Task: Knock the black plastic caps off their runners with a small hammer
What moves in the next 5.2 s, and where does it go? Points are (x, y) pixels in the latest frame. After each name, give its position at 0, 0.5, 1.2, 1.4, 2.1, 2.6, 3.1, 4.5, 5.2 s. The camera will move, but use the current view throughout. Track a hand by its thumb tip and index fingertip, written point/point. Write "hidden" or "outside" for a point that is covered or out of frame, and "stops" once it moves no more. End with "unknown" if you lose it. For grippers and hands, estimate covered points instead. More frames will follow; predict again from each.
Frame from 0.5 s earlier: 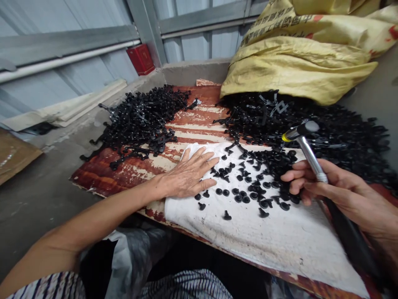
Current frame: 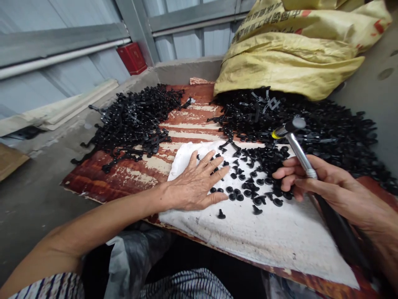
left hand: (228, 201)/(229, 172) (209, 191)/(212, 164) (206, 202)/(211, 175) (211, 209)/(217, 184) (189, 195)/(196, 176) (190, 183)/(193, 166) (203, 164)/(207, 153) (183, 201)/(195, 176) (202, 173)/(209, 168)

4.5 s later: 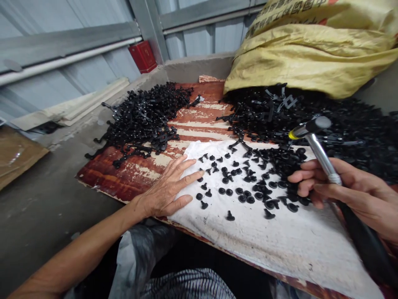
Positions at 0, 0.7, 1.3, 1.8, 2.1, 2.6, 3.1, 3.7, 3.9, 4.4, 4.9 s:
small hammer with yellow and black head: (335, 180) (337, 181) (337, 180) (356, 176) (368, 175) (383, 178) outside outside outside (382, 262) (242, 256)
black plastic cross-linked runner: hidden hidden hidden hidden (249, 144) (249, 130) (333, 180) (374, 201) (352, 209) (185, 230) (170, 211)
left hand: (192, 199)/(204, 174) (211, 172)/(218, 167) (220, 168)/(218, 172) (236, 139)/(236, 143) (243, 143)/(247, 139) (244, 134)/(248, 122) (312, 191)/(322, 178) outside/(381, 196) (354, 197)/(364, 212) (209, 218)/(192, 219) (182, 200)/(176, 208)
right hand: (303, 184)/(303, 168) (304, 184)/(302, 169) (308, 183)/(305, 170) (320, 178)/(317, 161) (333, 173)/(332, 157) (348, 165)/(339, 152) outside/(370, 158) outside/(377, 160) (391, 181)/(364, 174) (352, 240)/(310, 219) (239, 252)/(217, 216)

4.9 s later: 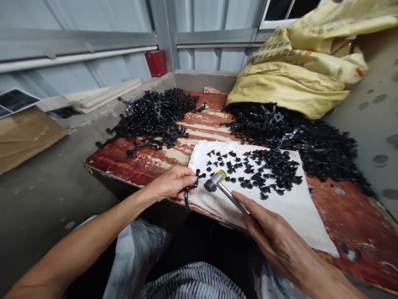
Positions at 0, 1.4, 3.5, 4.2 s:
small hammer with yellow and black head: (249, 216) (279, 230) (250, 198) (244, 200)
right hand: (247, 213)/(228, 192) (271, 220)/(273, 224) (250, 211)/(233, 181) (249, 207)/(232, 181)

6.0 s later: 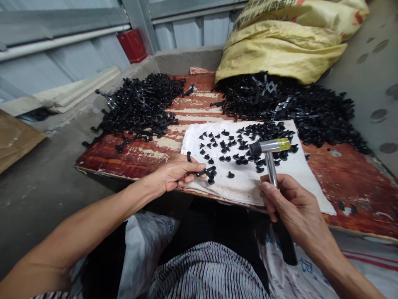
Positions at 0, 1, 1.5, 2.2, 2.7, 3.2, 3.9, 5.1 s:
small hammer with yellow and black head: (275, 193) (275, 192) (260, 194) (245, 189) (243, 191) (265, 198) (273, 203) (280, 208)
black plastic cross-linked runner: (198, 172) (199, 172) (199, 171) (199, 171) (198, 171) (204, 174) (221, 187) (221, 187)
left hand: (208, 167)/(200, 170) (209, 168)/(201, 171) (208, 167)/(201, 168) (208, 167)/(201, 166) (209, 167)/(202, 170) (208, 170)/(205, 174) (236, 178)/(221, 184) (232, 179)/(218, 183)
right hand: (261, 181)/(261, 183) (261, 180)/(261, 183) (257, 194)/(248, 179) (262, 203)/(237, 174) (258, 201)/(237, 174) (275, 208)/(255, 179) (281, 210)/(259, 183) (282, 212)/(269, 187)

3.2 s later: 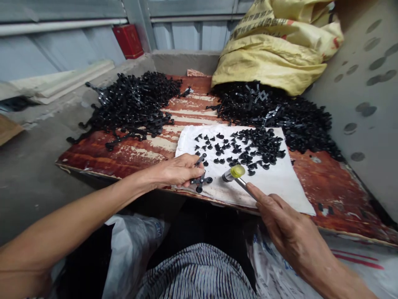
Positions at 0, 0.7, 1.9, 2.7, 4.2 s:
small hammer with yellow and black head: (256, 199) (263, 204) (269, 209) (258, 200) (273, 206)
black plastic cross-linked runner: (199, 176) (215, 189) (215, 188) (206, 180) (221, 182)
left hand: (203, 172)/(200, 176) (230, 180)/(215, 185) (226, 181)/(213, 185) (219, 174)/(206, 178) (234, 176)/(220, 181)
right hand: (264, 209)/(248, 182) (270, 211)/(251, 186) (271, 213)/(259, 189) (264, 210)/(247, 185) (273, 207)/(261, 187)

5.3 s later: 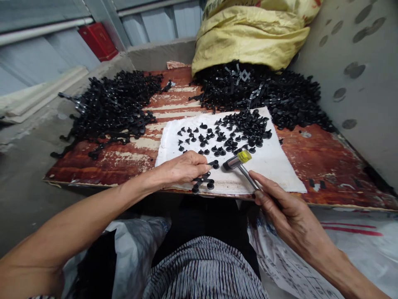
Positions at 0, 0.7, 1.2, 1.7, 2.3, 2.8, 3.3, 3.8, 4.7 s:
small hammer with yellow and black head: (259, 192) (250, 177) (248, 177) (241, 183) (228, 186) (217, 183) (234, 182) stops
black plastic cross-linked runner: (203, 177) (205, 176) (205, 176) (213, 189) (184, 175) (170, 175) (175, 174) (176, 174) (171, 172)
left hand: (211, 170)/(199, 173) (213, 169)/(203, 177) (212, 169)/(201, 176) (210, 174)/(200, 184) (187, 170)/(181, 184) (175, 171)/(166, 183) (185, 169)/(174, 179) (186, 169)/(176, 179) (184, 171)/(170, 176)
right hand: (259, 192)/(247, 171) (263, 188)/(240, 160) (260, 187)/(242, 159) (226, 172)/(229, 180) (216, 179)/(213, 182) (218, 180)/(205, 166) (228, 183)/(221, 171) (229, 182)/(222, 170) (230, 181)/(220, 163)

